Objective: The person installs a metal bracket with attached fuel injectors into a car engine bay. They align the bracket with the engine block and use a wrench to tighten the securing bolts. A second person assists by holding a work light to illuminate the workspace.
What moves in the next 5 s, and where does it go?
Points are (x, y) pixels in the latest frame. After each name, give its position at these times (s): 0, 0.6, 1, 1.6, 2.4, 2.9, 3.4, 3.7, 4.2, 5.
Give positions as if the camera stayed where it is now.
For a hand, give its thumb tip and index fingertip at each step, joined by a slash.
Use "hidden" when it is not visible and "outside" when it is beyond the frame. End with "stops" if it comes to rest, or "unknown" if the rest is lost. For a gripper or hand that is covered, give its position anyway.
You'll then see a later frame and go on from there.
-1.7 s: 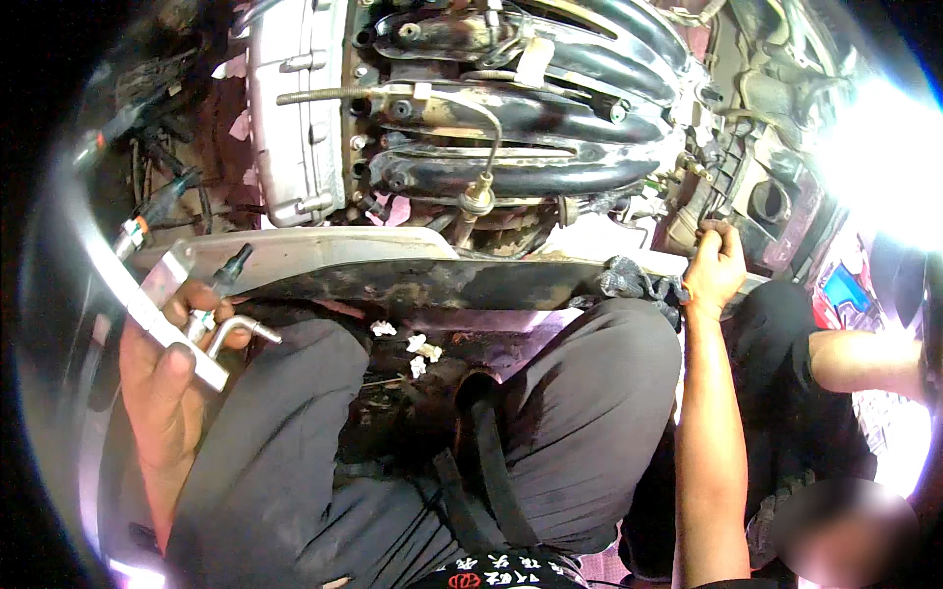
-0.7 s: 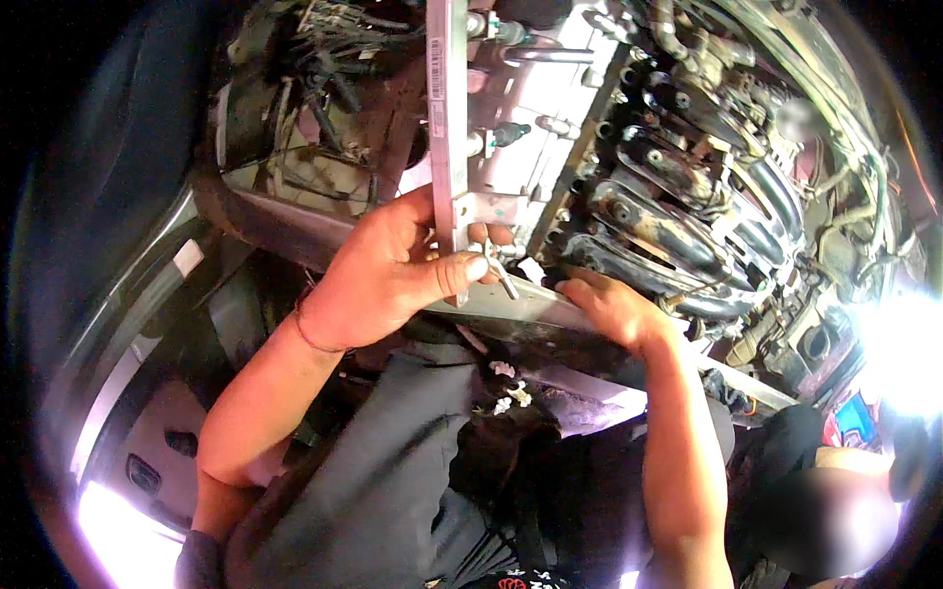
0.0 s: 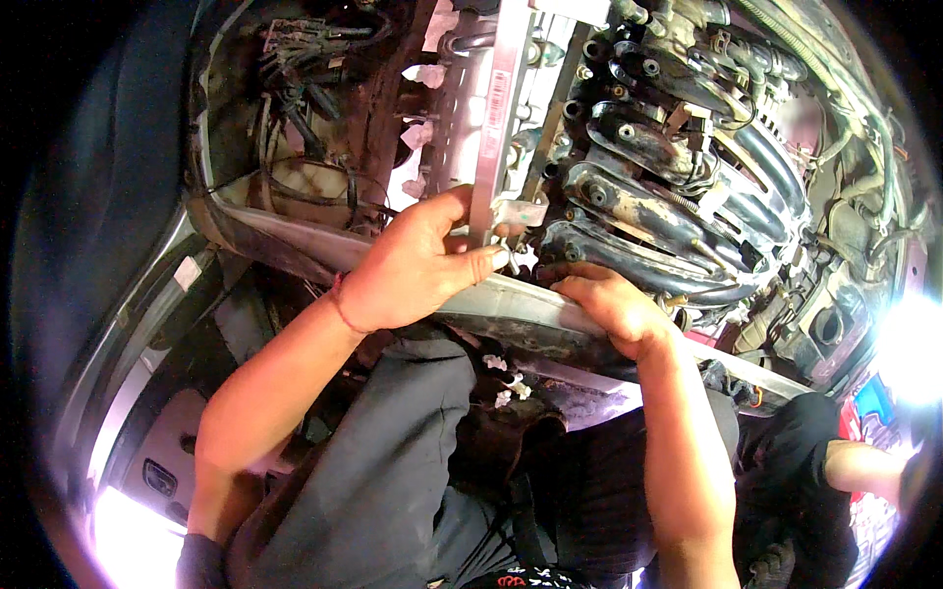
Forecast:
metal fuel rail with injectors: (501, 110) (526, 118) (530, 107) (546, 105) (528, 110) (512, 112) (523, 121) (530, 116) (534, 114) (512, 97)
left hand: (503, 256)/(511, 215) (520, 256)/(528, 225) (518, 256)/(528, 221) (524, 257)/(536, 217) (517, 263)/(527, 231) (510, 276)/(516, 242) (513, 281)/(519, 244) (517, 279)/(522, 239) (520, 275)/(529, 237) (525, 276)/(529, 224)
right hand: (557, 285)/(544, 285) (541, 287)/(527, 299) (536, 283)/(525, 298) (531, 289)/(518, 298) (526, 291)/(511, 297) (521, 283)/(509, 299) (521, 281)/(509, 298) (525, 282)/(512, 300) (533, 291)/(516, 298) (537, 287)/(516, 298)

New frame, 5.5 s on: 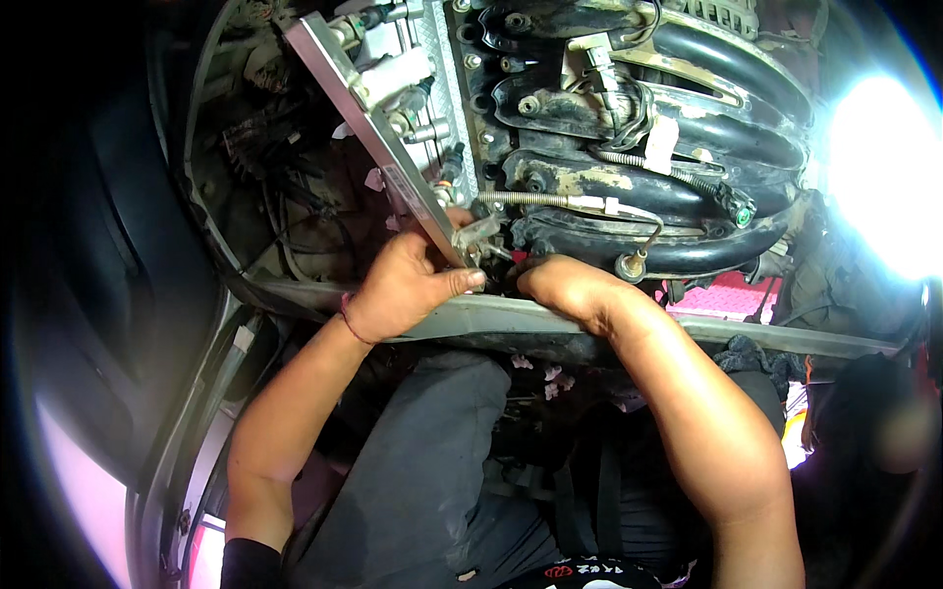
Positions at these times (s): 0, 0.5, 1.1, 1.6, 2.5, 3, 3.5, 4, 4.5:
metal fuel rail with injectors: (377, 140) (403, 147) (381, 170) (361, 201) (378, 154) (397, 144) (441, 126) (439, 127) (465, 125)
black fuel hose connector with red clip: (517, 267) (517, 270) (514, 263) (514, 264) (510, 265) (508, 266) (515, 265) (514, 263) (530, 282)
left hand: (480, 275)/(475, 223) (479, 299)/(481, 273) (470, 301)/(468, 276) (464, 298)/(463, 274) (436, 293)/(447, 268) (446, 289)/(469, 255) (480, 274)/(494, 246) (473, 278)/(483, 247) (489, 264)/(495, 240)
right hand: (518, 289)/(511, 303) (518, 288)/(519, 292) (510, 287)/(521, 293) (509, 285)/(521, 291) (510, 281)/(523, 287) (509, 283)/(526, 287) (510, 287)/(531, 297) (508, 289)/(527, 298) (543, 311)/(558, 313)

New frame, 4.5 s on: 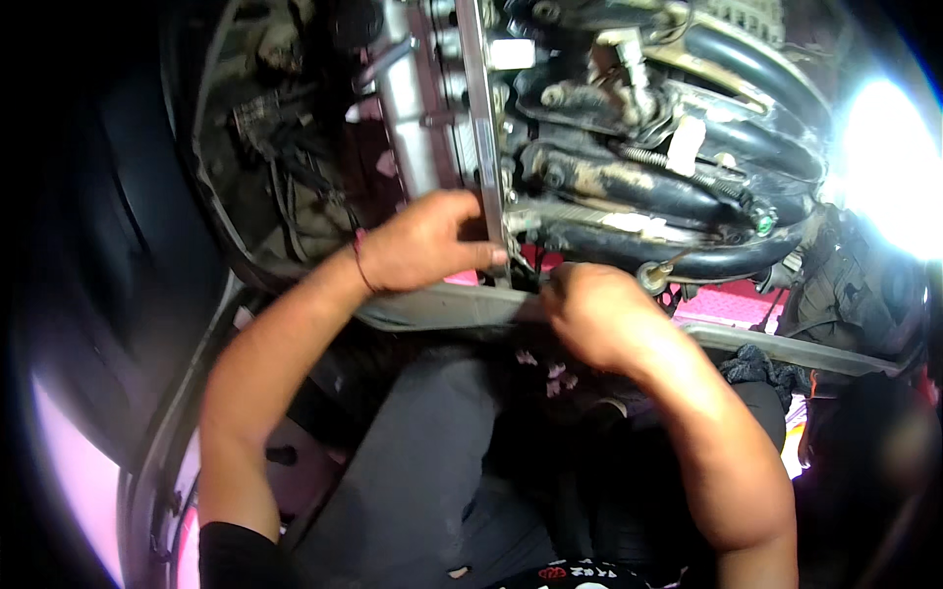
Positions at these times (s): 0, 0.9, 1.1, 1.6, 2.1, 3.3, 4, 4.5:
metal fuel rail with injectors: (483, 118) (498, 114) (486, 119) (514, 116) (499, 121) (518, 116) (491, 129) (477, 134)
black fuel hose connector with red clip: (541, 280) (531, 267) (530, 268) (540, 265) (538, 268) (541, 267) (534, 268) (526, 258)
left hand: (500, 260)/(507, 236) (510, 267)/(488, 235) (506, 264)/(501, 230) (513, 271)/(502, 251) (505, 274)/(504, 257) (510, 262)/(490, 241) (503, 86)/(459, 63) (492, 80)/(461, 72)
right hand: (553, 310)/(567, 312) (534, 285)/(521, 284) (540, 287)/(532, 302) (540, 288)/(527, 290) (549, 299)/(539, 301) (554, 287)/(546, 297) (540, 287)/(530, 299) (523, 280)/(526, 296)

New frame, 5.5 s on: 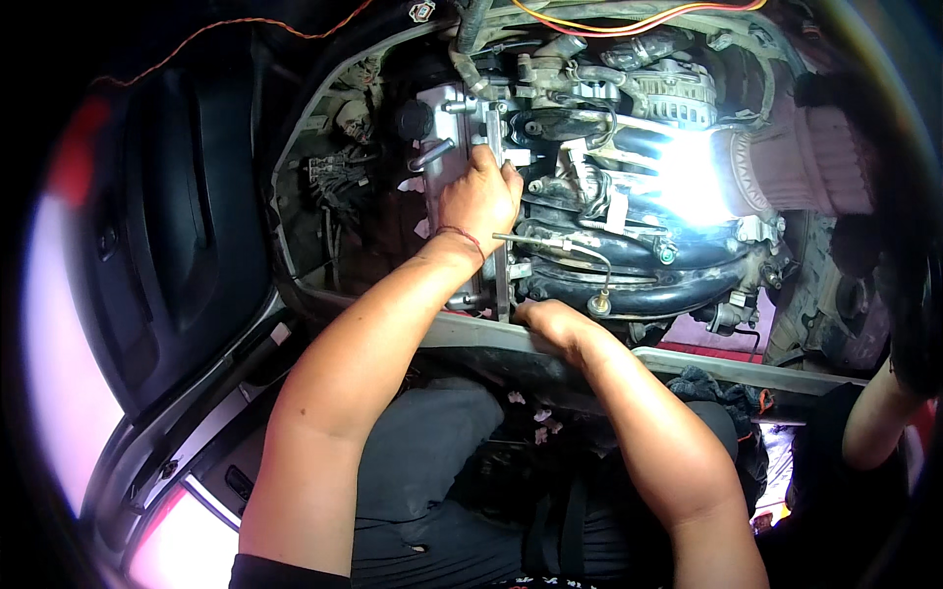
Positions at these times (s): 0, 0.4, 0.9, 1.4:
left hand: (509, 167)/(483, 165) (512, 161)/(483, 154) (502, 97)/(491, 108) (496, 97)/(478, 108)

